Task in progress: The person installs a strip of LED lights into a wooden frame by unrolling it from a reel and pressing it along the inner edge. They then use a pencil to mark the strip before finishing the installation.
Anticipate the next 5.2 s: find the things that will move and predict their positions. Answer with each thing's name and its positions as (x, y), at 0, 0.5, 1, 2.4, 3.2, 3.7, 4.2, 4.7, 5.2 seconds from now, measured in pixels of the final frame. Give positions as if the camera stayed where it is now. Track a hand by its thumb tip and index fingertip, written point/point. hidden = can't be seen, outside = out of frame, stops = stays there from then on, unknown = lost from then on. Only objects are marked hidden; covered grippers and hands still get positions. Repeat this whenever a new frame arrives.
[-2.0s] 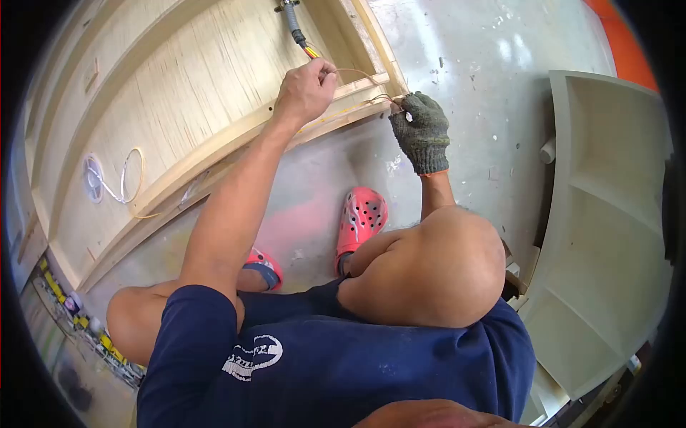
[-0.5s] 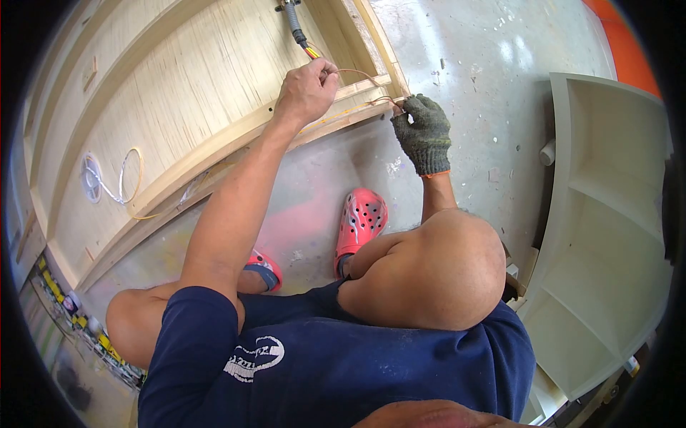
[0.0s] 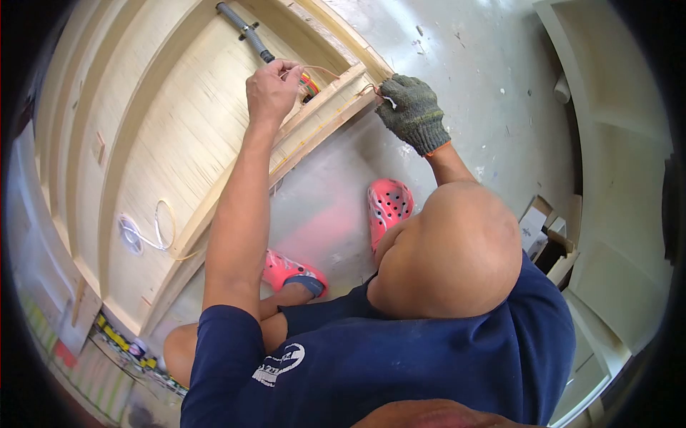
yellow and white LED strip: (343, 110) (336, 110) (334, 105) (328, 105) (334, 107) (326, 111) (334, 106) (346, 108) (240, 197)
left hand: (299, 67)/(296, 67) (317, 61)/(313, 60) (314, 59)/(309, 59) (325, 67)/(321, 65) (325, 72)/(330, 72) (327, 74)/(330, 69) (320, 75)/(322, 68) (327, 71)/(323, 68) unknown
right hand: (382, 101)/(385, 95) (388, 105)/(388, 99) (387, 104)/(389, 96) (389, 100)/(393, 95) (393, 99)/(393, 91) (359, 92)/(366, 82) (356, 87)/(366, 73) (390, 92)/(397, 88) unknown

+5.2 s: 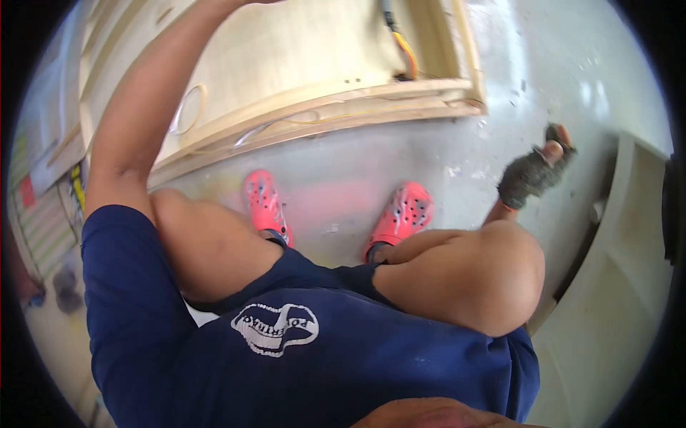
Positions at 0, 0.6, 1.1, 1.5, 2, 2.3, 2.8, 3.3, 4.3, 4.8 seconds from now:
yellow and white LED strip: (273, 122) (255, 134) (255, 132) (222, 147) (219, 141) (240, 124) (243, 96) (220, 62) (202, 156) (211, 156)
white adhesive backing ribbon: (249, 135) (249, 135) (249, 135) (249, 135) (249, 135) (247, 135) (245, 136) (158, 153) (137, 174) (137, 174)

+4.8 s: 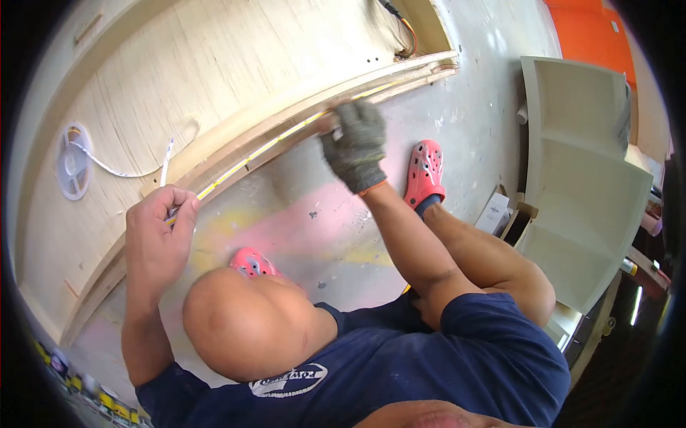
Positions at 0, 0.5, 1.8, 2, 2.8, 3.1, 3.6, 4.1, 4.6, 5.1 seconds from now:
yellow and white LED strip: (204, 193) (205, 187) (197, 189) (192, 191) (173, 199) (177, 197) (194, 190) (198, 191) (198, 196) (154, 232)
left hand: (191, 200)/(187, 205) (196, 192)/(192, 195) (200, 184)/(193, 187) (201, 184)/(192, 191) (198, 188)/(194, 194) (195, 186)/(193, 195) (197, 185)/(195, 195) (193, 195)/(185, 198) (191, 201)/(187, 197) (148, 232)/(144, 228)
right hand: (326, 127)/(334, 111) (391, 98)/(397, 88) (344, 106)/(353, 96) (289, 141)/(298, 128) (213, 201)/(203, 178) (215, 194)/(209, 170) (339, 109)/(345, 101) (430, 76)/(432, 73) (328, 110)/(348, 97) (225, 196)/(222, 177)

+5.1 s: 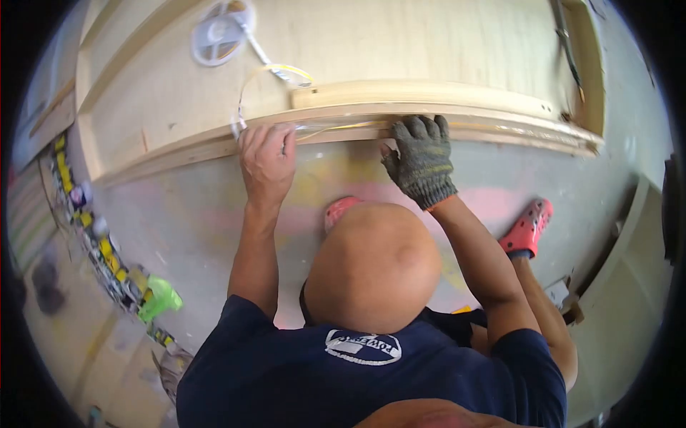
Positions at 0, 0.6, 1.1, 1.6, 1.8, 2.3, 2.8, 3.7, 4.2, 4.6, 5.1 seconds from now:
yellow and white LED strip: (298, 137) (302, 129) (303, 117) (300, 136) (302, 135) (207, 118) (233, 133) (263, 135) (267, 134) (258, 137) (261, 133)
white adhesive backing ribbon: (238, 126) (238, 126) (252, 145) (169, 128) (161, 88) (178, 113) stops
left hand: (291, 133)/(289, 127) (286, 163)/(274, 159) (285, 141)/(283, 134) (82, 143)/(80, 145) unknown
right hand: (387, 146)/(395, 129) (332, 154)/(333, 138) (326, 146)/(331, 137) (314, 141)/(320, 132) (318, 142)/(320, 131) (322, 141)/(321, 120) (323, 138)/(322, 125) (297, 182)/(287, 167) (287, 181)/(283, 165) (276, 167)/(273, 146) (266, 163)/(268, 136)

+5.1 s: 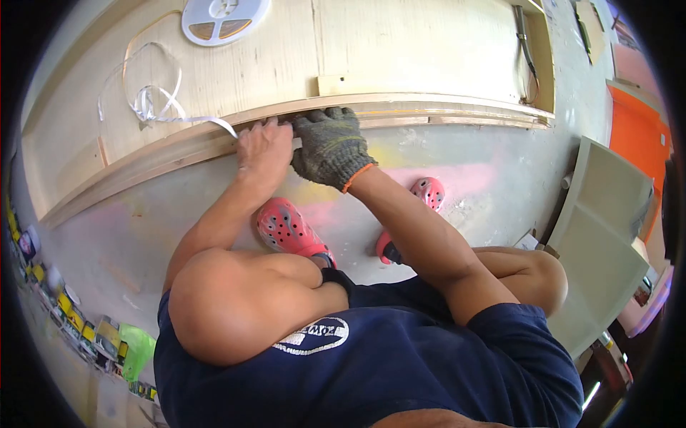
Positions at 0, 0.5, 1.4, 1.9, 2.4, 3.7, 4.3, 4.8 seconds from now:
yellow and white LED strip: (284, 120) (292, 121) (212, 139) (129, 147) (129, 112) (92, 136) (96, 117) (66, 154)
white adhesive backing ribbon: (155, 106) (155, 106) (155, 106) (98, 109) (104, 82) (100, 131) (135, 85) (91, 154)
left hand: (281, 139)/(279, 137) (279, 134)/(284, 121) (191, 150)/(194, 141) (90, 150)/(89, 139) (62, 105)/(58, 94) (62, 162)/(63, 155) (109, 131)/(106, 122) (37, 190)/(34, 191)
right hand: (297, 152)/(296, 122) (376, 139)/(376, 114) (275, 159)/(265, 130) (185, 156)/(171, 125) (174, 126)/(185, 133) (200, 57)/(207, 67) (129, 116)/(131, 101) (101, 115)/(98, 107)

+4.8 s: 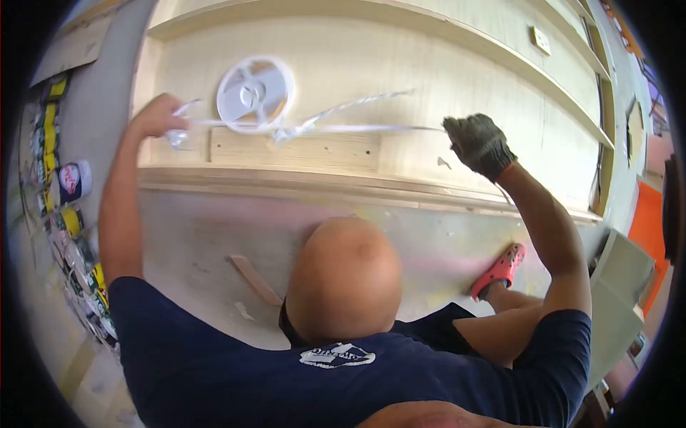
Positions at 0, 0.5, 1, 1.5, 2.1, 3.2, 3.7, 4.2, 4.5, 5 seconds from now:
yellow and white LED strip: (354, 127) (258, 71) (379, 150) (495, 179) (438, 187) (374, 197) (401, 201) (376, 194) (372, 191) (370, 191)
white plastic reel: (255, 94) (255, 94) (254, 112) (224, 2) outside stops
white adhesive backing ribbon: (287, 132) (145, 99) (180, 120) (114, 3) (188, 91) stops
left hand: (182, 126)/(170, 123) (63, 109)/(57, 100) (232, 107)/(220, 82) unknown
right hand: (455, 139)/(450, 126) (500, 182)/(495, 162) (532, 185)/(529, 181) (510, 203)/(513, 202) (463, 240)/(454, 219) (463, 251)/(474, 241) (494, 220)/(509, 214) (489, 237)/(503, 229) (478, 243)/(489, 232) (466, 248)/(481, 235)

